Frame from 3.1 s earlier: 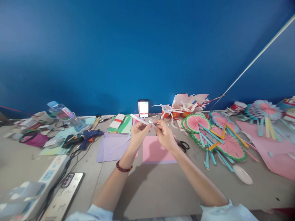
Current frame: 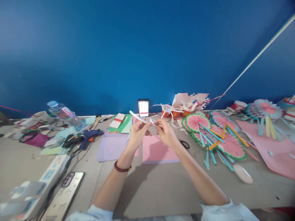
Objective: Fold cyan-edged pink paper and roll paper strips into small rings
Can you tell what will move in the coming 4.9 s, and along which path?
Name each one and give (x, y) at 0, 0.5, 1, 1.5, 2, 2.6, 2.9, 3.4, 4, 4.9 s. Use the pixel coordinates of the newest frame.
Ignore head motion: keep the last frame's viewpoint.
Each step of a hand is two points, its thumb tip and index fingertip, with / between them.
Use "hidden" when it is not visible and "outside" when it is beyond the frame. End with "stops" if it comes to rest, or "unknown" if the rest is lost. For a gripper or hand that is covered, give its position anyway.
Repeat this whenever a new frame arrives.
right hand: (156, 126)/(155, 125) (156, 126)/(156, 126) (157, 126)/(154, 125) (157, 125)/(155, 126) (156, 125)/(154, 126) (157, 125)/(154, 126) (157, 125)/(154, 125) (155, 126)/(155, 116) (155, 127)/(155, 119) (155, 128)/(154, 131)

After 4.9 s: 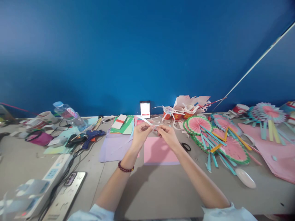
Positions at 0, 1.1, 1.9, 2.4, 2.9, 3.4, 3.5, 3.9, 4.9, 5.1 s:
cyan paper strip: (151, 125) (150, 125) (153, 125) (154, 128) (163, 139) (160, 138) (161, 136) (161, 133) (162, 127) (157, 123)
left hand: (155, 126)/(153, 128) (159, 128)/(158, 129) (155, 126)/(154, 128) (153, 128)/(157, 127) (151, 127)/(159, 123) (146, 124)/(150, 116) (147, 123)/(150, 119) (161, 137)/(159, 141) (151, 135)/(150, 137) (148, 132)/(147, 134)
right hand: (157, 129)/(156, 132) (160, 129)/(160, 132) (161, 127)/(161, 129) (157, 129)/(157, 131) (158, 130)/(156, 132) (156, 130)/(161, 132) (156, 129)/(161, 132) (159, 125)/(164, 130) (171, 116)/(171, 122) (173, 116)/(171, 120)

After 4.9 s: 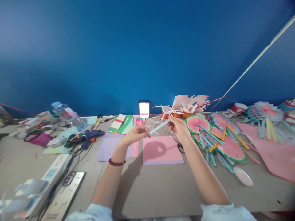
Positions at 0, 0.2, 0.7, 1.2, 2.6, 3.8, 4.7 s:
cyan paper strip: (159, 126) (155, 122) (157, 127) (155, 127) (145, 122) (156, 123) (154, 125)
left hand: (149, 134)/(148, 136) (146, 131)/(145, 133) (148, 133)/(147, 135) (146, 133)/(143, 135) (146, 122)/(147, 126) (153, 126)/(151, 129) (154, 126)/(152, 127)
right hand: (168, 116)/(168, 122) (171, 115)/(168, 120) (163, 121)/(162, 126) (162, 123)/(162, 125) (163, 115)/(162, 116) (158, 124)/(157, 125) (157, 131)/(152, 125)

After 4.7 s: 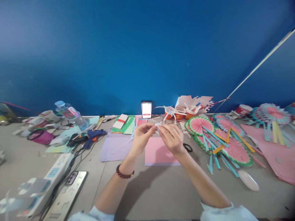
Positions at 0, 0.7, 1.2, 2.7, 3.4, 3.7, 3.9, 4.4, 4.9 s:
cyan paper strip: (158, 126) (158, 126) (158, 130) (158, 130) (159, 125) (155, 119) (150, 116) (139, 119) (139, 122)
white tape backing strip: hidden hidden hidden hidden (166, 120) (173, 116) (176, 114) (176, 99) (166, 111)
left hand: (158, 127)/(155, 128) (157, 128)/(155, 129) (156, 130)/(158, 131) (156, 130)/(158, 132) (156, 128)/(154, 129) (146, 123)/(144, 124) (136, 120)/(135, 122) stops
right hand: (160, 132)/(156, 126) (160, 130)/(156, 127) (160, 129)/(156, 129) (161, 128)/(158, 128) (169, 118)/(170, 121) (178, 114)/(179, 117) (186, 113)/(187, 115) (180, 104)/(179, 105) (168, 111)/(167, 112)

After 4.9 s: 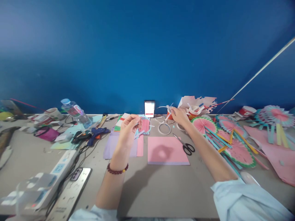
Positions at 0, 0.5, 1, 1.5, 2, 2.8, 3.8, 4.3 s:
cyan paper strip: (144, 121) (158, 136) (163, 148) (160, 142) (159, 136) (165, 134) (162, 152) (161, 159)
left hand: (140, 118)/(138, 121) (156, 133)/(154, 135) (155, 146)/(156, 149) (153, 141)/(154, 143) (155, 132)/(153, 137) (152, 132)/(149, 135) (152, 151)/(148, 155) (148, 159)/(147, 163)
right hand: (172, 111)/(170, 112) (162, 124)/(154, 135) (166, 149)/(165, 163) (161, 146)/(164, 155) (165, 134)/(159, 132) (169, 137)/(172, 128) (174, 150)/(171, 150) (171, 157)/(168, 152)

